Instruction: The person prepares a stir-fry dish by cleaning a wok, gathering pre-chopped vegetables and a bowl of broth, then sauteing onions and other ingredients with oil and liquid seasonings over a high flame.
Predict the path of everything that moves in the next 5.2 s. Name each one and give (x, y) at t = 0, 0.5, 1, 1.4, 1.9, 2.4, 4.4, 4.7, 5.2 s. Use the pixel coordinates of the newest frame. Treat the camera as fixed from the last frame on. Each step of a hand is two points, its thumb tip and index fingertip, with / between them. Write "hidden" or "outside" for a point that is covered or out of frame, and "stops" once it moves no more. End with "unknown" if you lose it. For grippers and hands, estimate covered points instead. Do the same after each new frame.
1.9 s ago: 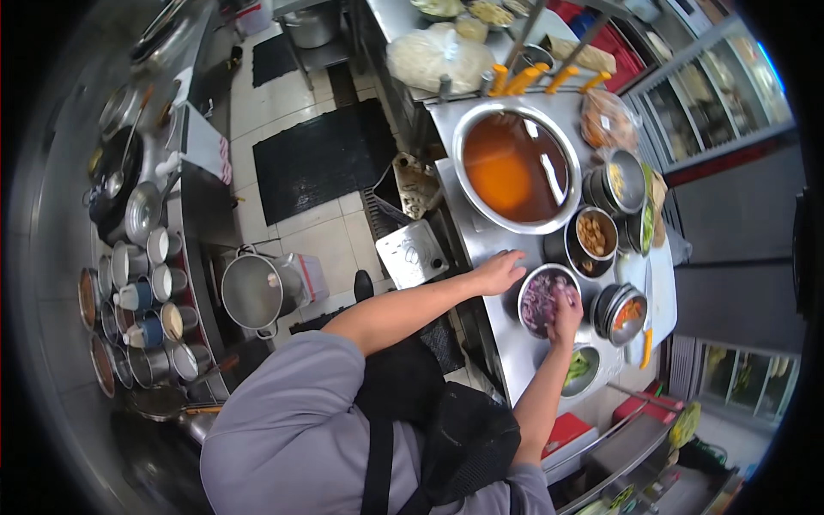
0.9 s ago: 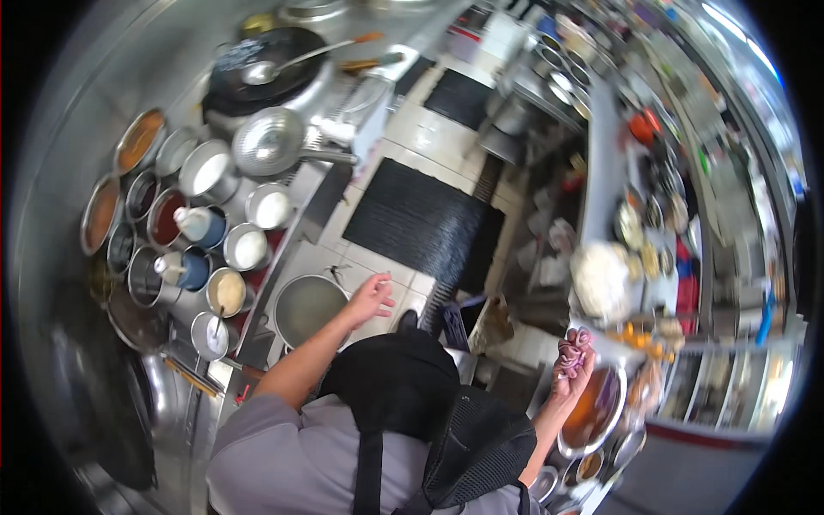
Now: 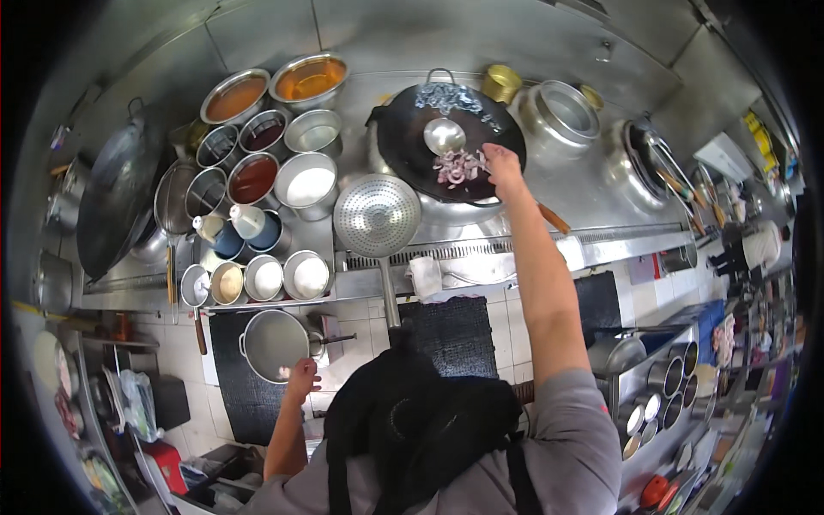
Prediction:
handful of chopped red onion: (460, 167) (440, 162) hidden hidden hidden hidden hidden hidden hidden
large steel bowl of brown broth: outside outside outside outside outside outside outside outside (100, 462)
left hand: (316, 366)/(316, 364) (334, 369)/(331, 364) (357, 433)/(351, 432) (323, 484)/(322, 482) (307, 475)/(305, 471) (270, 461)/(263, 456) outside outside (145, 513)/(148, 509)
right hand: (488, 147)/(483, 147) (463, 148)/(457, 145) (261, 383)/(264, 387) outside (228, 503)/(224, 497) (304, 388)/(305, 385) outside outside (102, 427)/(103, 428)

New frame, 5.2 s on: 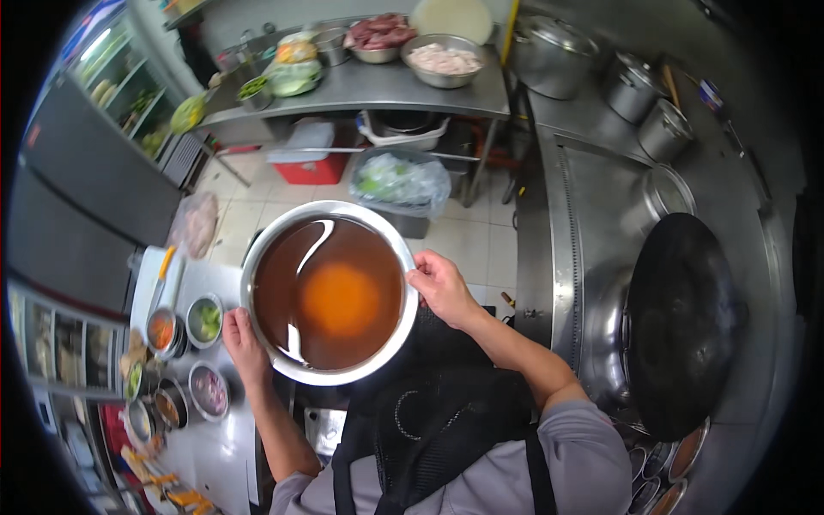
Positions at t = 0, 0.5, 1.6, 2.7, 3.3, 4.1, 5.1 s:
large steel bowl of brown broth: (330, 292) (499, 137) (602, 106) (610, 109) hidden hidden hidden
left hand: (238, 311)/(251, 318) (437, 125)/(436, 134) (568, 98)/(565, 103) (568, 176)/(575, 177) (453, 476)/(455, 480) outside outside
right hand: (408, 275)/(406, 271) (548, 182)/(546, 180) (620, 151)/(620, 150) (533, 257)/(537, 262) (382, 495)/(384, 500) outside outside

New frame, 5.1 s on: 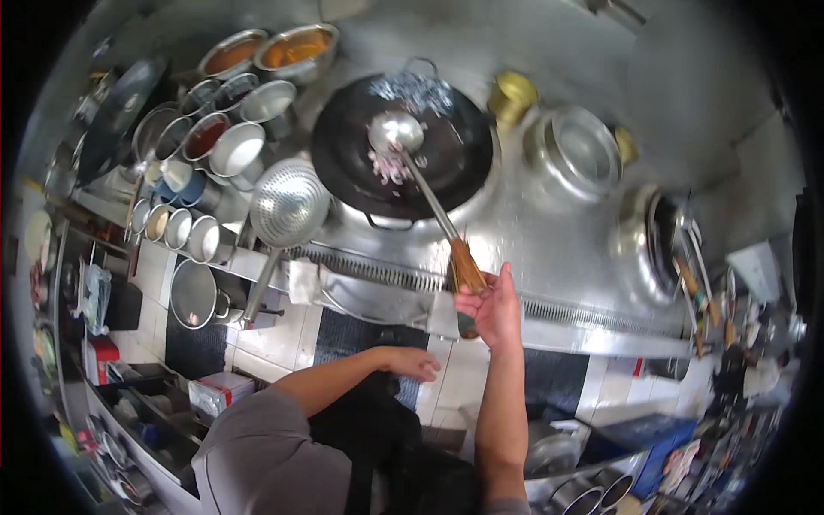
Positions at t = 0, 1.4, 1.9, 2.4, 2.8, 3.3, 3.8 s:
long steel ladle with wooden handle: (429, 196) hidden hidden hidden hidden (458, 196) (521, 208)
small shallow steel bowl: outside outside outside outside outside (298, 244) (364, 131)
pale mushroom strips: hidden outside outside outside outside (308, 229) (412, 157)
left hand: (433, 377)/(434, 373) outside outside outside outside (298, 263)/(296, 264) (361, 167)/(354, 167)
right hand: (508, 263)/(477, 268) (276, 315)/(248, 300) (259, 350)/(237, 337) (293, 338)/(272, 319) (408, 240)/(400, 212) (480, 252)/(483, 226) (582, 285)/(574, 251)

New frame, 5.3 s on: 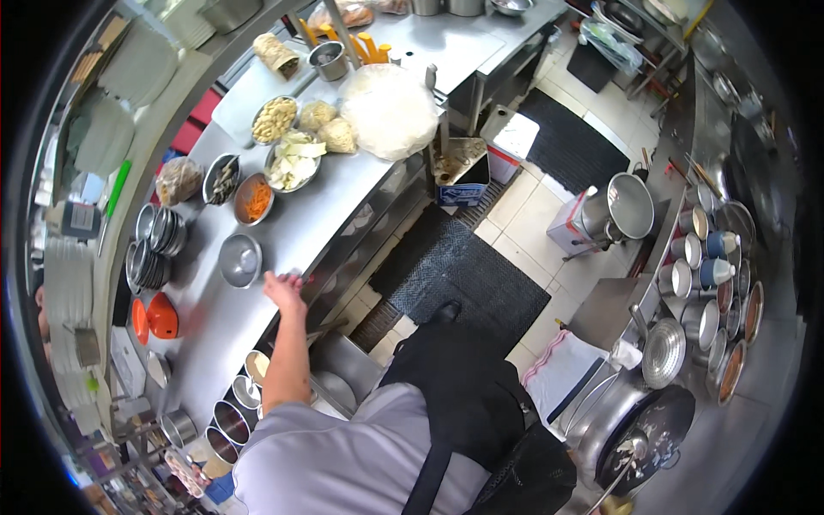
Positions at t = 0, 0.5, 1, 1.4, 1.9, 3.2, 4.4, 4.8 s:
long steel ladle with wooden handle: (614, 482) (605, 492) (612, 476) (617, 462) (615, 463) (603, 486) (616, 484) (618, 458)
pale mushroom strips: (636, 448) (636, 448) (643, 439) (650, 431) (653, 431) (650, 435) (655, 444) (645, 451)
left hand: (268, 270)/(278, 271) (298, 184)/(303, 189) (293, 167)/(295, 164) (316, 184)/(326, 190) (540, 261)/(536, 259) (599, 434)/(620, 442) stops
right hand: (582, 493)/(593, 491) outside (604, 463)/(609, 463) (591, 468)/(595, 469) (577, 477)/(588, 479) (564, 496)/(576, 498) (588, 484)/(594, 489) (568, 487)/(589, 484)

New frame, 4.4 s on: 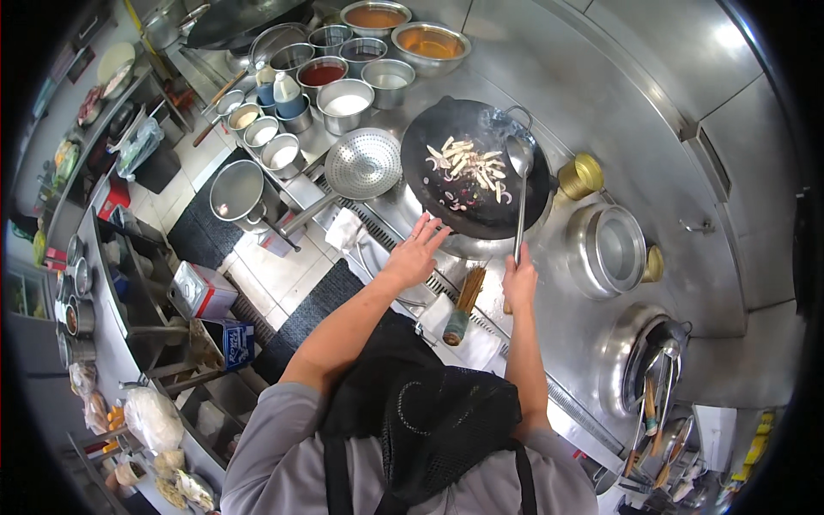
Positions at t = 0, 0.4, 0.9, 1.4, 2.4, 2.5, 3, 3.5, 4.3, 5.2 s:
long steel ladle with wooden handle: (521, 212) (485, 214) (521, 268) (493, 215) (520, 291) (507, 261) (491, 204) (494, 173) (365, 66) (428, 63)
pale mushroom strips: (470, 165) (479, 177) (455, 170) (455, 164) (459, 182) (462, 178) (461, 168) stops
left hand: (431, 263)/(447, 229) (427, 262)/(444, 229) (427, 262)/(450, 236) (422, 259)/(445, 234) (424, 264)/(447, 236) (426, 264)/(449, 235) (425, 263)/(445, 231) (429, 257)/(441, 225) (321, 190)/(331, 172) (330, 224)/(339, 208)
right hand: (510, 257)/(523, 243) (513, 280)/(513, 252) (545, 349)/(552, 314) (478, 259)/(492, 251) (544, 360)/(553, 327) (532, 336)/(542, 309) (493, 263)/(506, 247) (484, 251)/(499, 232) (361, 83)/(374, 83) (457, 92)/(453, 100)

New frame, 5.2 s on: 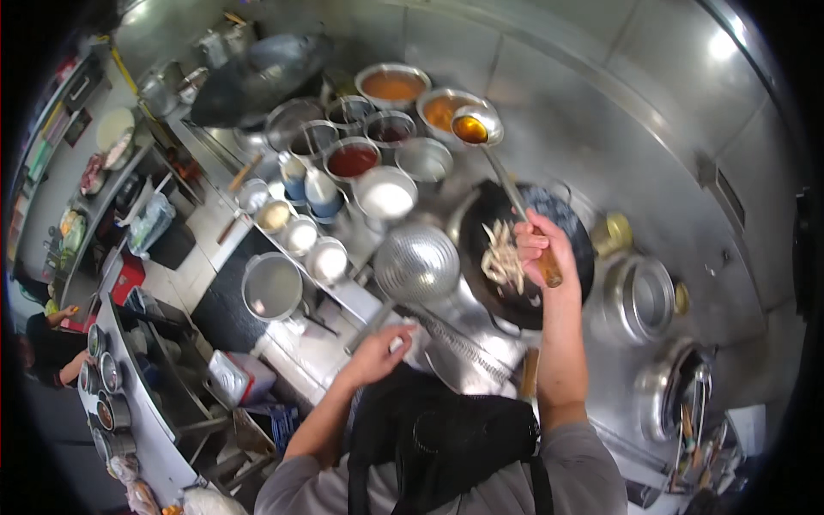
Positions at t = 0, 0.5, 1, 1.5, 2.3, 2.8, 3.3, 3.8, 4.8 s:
long steel ladle with wooden handle: (502, 176) (544, 283) (595, 358) (584, 306) (541, 306) (592, 355) (576, 329) (518, 328) (552, 322)
pale mushroom strips: (502, 256) (502, 256) (526, 288) (528, 247) hidden hidden hidden (491, 274) hidden
left hand: (407, 346)/(413, 328) (488, 402)/(501, 386) (416, 397)/(421, 382) (443, 403)/(450, 387) (443, 407)/(446, 391) (427, 407)/(431, 394) (435, 406)/(441, 393) (419, 406)/(426, 394) (494, 373)/(509, 348)
right hand: (535, 211)/(532, 220) (553, 332)/(561, 308) (629, 419)/(629, 389) (568, 357)/(583, 339) (565, 358)/(565, 333) (625, 413)/(628, 387) (566, 349)/(571, 341) (527, 392)/(534, 369) (577, 373)/(576, 349)

